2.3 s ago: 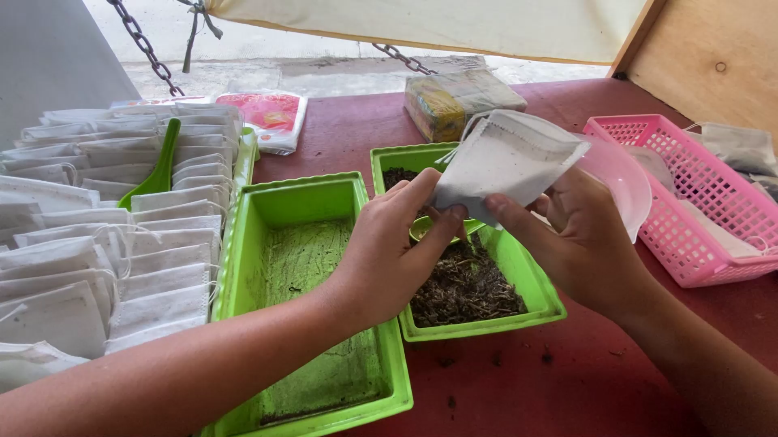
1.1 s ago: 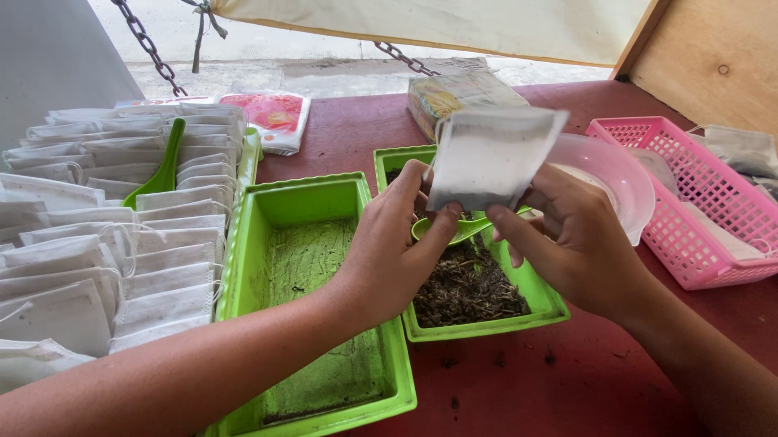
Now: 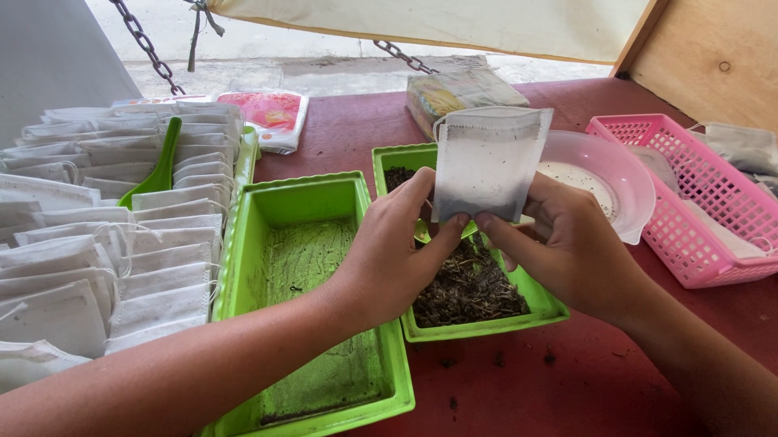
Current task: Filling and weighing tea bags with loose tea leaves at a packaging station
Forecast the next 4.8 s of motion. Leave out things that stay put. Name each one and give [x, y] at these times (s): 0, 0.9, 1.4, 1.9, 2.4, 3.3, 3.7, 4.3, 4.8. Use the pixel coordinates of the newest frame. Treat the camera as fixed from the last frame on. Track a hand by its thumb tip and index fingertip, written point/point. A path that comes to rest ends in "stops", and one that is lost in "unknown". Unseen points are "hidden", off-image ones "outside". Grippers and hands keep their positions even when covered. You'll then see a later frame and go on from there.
white drawstring tea bag: [486, 164] [479, 164] [478, 167] [483, 156] [490, 168] [497, 175] [497, 166] [502, 169] [582, 152]
left hand: [464, 217]/[442, 214] [466, 208]/[444, 206] [460, 203]/[453, 193] [464, 209]/[460, 203] [467, 207]/[452, 209] [471, 223]/[450, 219] [467, 213]/[446, 212] [498, 187]/[502, 171] [572, 146]/[561, 131]
right hand: [482, 224]/[478, 207] [489, 208]/[483, 193] [491, 209]/[485, 184] [492, 209]/[500, 186] [487, 215]/[473, 181] [491, 210]/[491, 203] [493, 205]/[480, 180] [524, 183]/[546, 204] [607, 153]/[633, 110]

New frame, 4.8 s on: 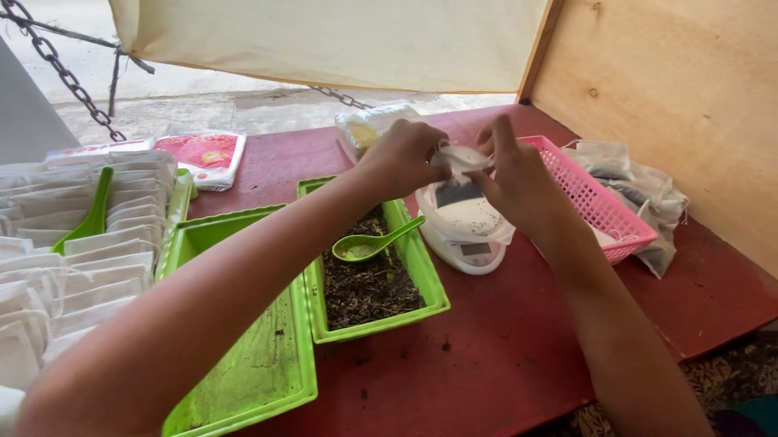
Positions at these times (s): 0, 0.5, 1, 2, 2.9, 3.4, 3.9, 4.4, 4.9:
white drawstring tea bag: [459, 176] [458, 195] stops
left hand: [451, 171]/[443, 160] [461, 166]/[448, 138] [399, 137]/[391, 163] [400, 142]/[388, 163] [404, 147]/[395, 173] [403, 147]/[396, 171] [403, 144]/[395, 167] [404, 146]/[394, 168] [417, 146]/[409, 142]
right hand: [472, 176]/[482, 143] [479, 193]/[484, 157] [462, 163]/[472, 153] [465, 159]/[470, 165] [460, 163]/[465, 170] [465, 165]/[470, 169] [473, 172]/[480, 174] [471, 179]/[480, 180] [475, 184]/[484, 187]

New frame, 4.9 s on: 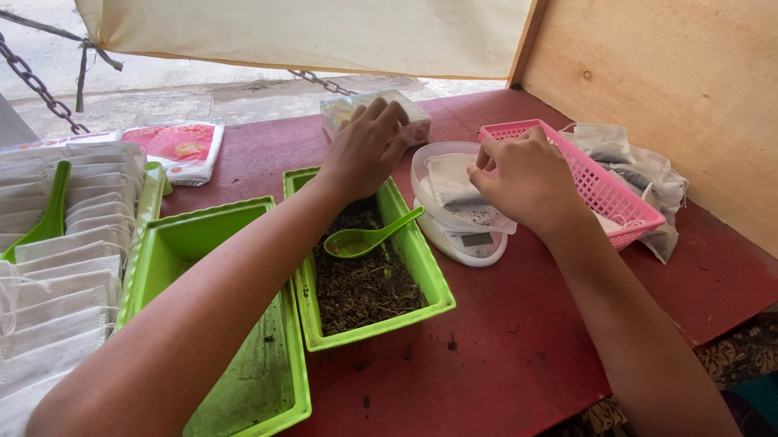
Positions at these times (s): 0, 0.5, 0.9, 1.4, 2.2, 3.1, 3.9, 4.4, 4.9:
white drawstring tea bag: [456, 182] [457, 182] [470, 138] [417, 126] outside outside stops
white drawstring tea bag: hidden hidden hidden hidden hidden hidden [542, 174] [544, 165] [465, 166]
left hand: [414, 130]/[405, 127] [433, 126]/[421, 161] [456, 151]/[437, 138] [404, 129]/[381, 124] outside outside [534, 147]/[524, 145] [552, 140]/[541, 141] [459, 159]/[452, 181]
right hand: [477, 171]/[487, 173] [480, 175]/[479, 171] [506, 135]/[491, 137] [449, 137]/[435, 126] outside [102, 241]/[30, 245] [558, 188]/[525, 158] [570, 153]/[552, 144] [483, 155]/[486, 126]

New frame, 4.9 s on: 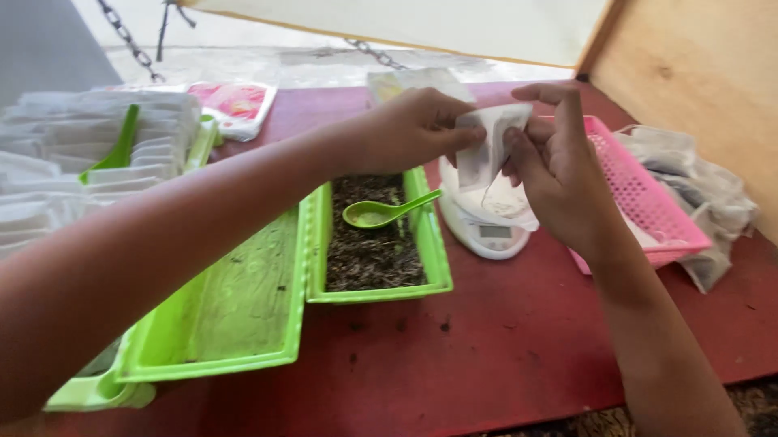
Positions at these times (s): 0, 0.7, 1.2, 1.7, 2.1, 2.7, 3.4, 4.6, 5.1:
white drawstring tea bag: [489, 143] [374, 200] [362, 226] [353, 223] [362, 233] [355, 230] [366, 219] [366, 215] [355, 209]
left hand: [483, 135]/[474, 157] [339, 178]/[344, 171] [359, 206]/[353, 203] [358, 212]/[329, 186] [362, 216]/[352, 217] [348, 210]/[347, 213] [370, 249]/[376, 193] [360, 240]/[369, 174] [355, 232]/[356, 188]
right hand: [508, 134]/[517, 105] [412, 200]/[410, 202] [388, 237]/[398, 225] [401, 226]/[410, 212] [402, 223]/[410, 214] [398, 222]/[383, 235] [395, 224]/[396, 236] [392, 232]/[386, 219] [419, 185]/[413, 167]

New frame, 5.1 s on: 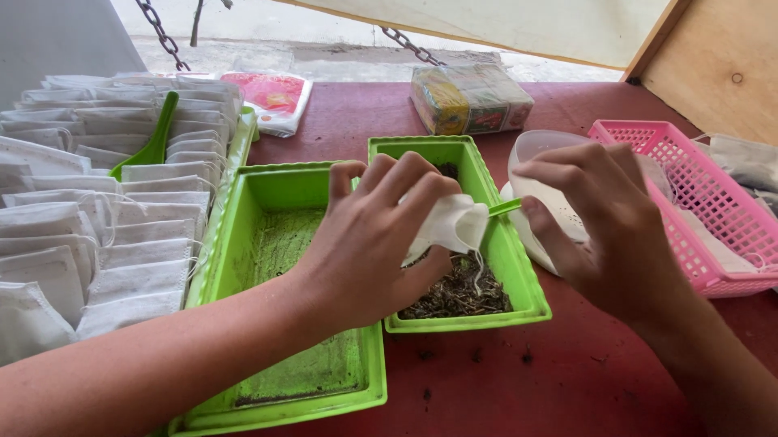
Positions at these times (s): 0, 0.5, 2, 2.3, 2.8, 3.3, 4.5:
white drawstring tea bag: [447, 226] [392, 174] [394, 182] [394, 181] [397, 183] stops
green plastic soup spoon: [491, 211] [456, 219] [430, 169] [449, 147] [427, 173] [438, 156] [442, 193]
left hand: [446, 253]/[451, 201] [396, 194]/[400, 143] [410, 208]/[410, 151] [408, 206]/[411, 151] [410, 207]/[417, 153] [416, 209]/[420, 158] [410, 209]/[416, 141]
right hand: [524, 199]/[521, 178] [519, 223]/[499, 202] [466, 189]/[459, 182] [482, 167]/[484, 156] [464, 187]/[460, 179] [448, 161]/[447, 152] [486, 186]/[469, 187]

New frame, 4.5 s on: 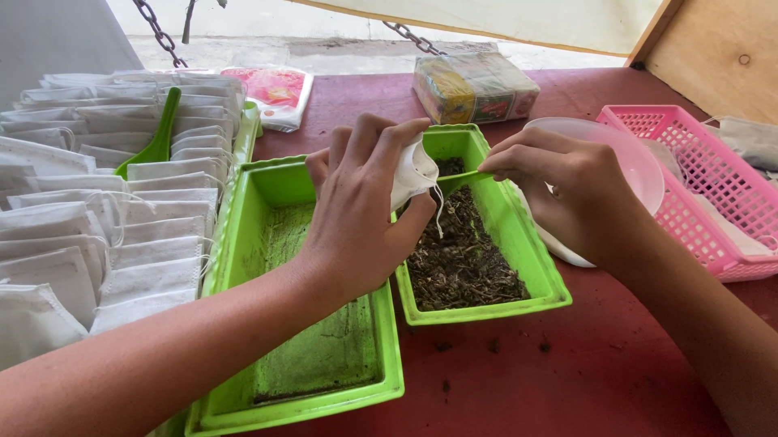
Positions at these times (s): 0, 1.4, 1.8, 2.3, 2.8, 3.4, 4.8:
white drawstring tea bag: [411, 176] [422, 190] [432, 207] [429, 207] [423, 195] stops
green plastic soup spoon: [457, 181] [506, 187] [514, 180] [506, 181] [502, 174] [497, 174] [508, 181]
left hand: [424, 199]/[428, 128] [438, 219]/[443, 152] [444, 237]/[454, 171] [442, 238]/[449, 165] [438, 225]/[438, 152] [438, 226]/[438, 147] [440, 227]/[442, 156]
right hand: [499, 173]/[482, 175] [559, 143]/[527, 159] [577, 133]/[542, 149] [569, 135]/[530, 148] [566, 135]/[528, 136] [562, 132]/[526, 137] [571, 132]/[534, 149]

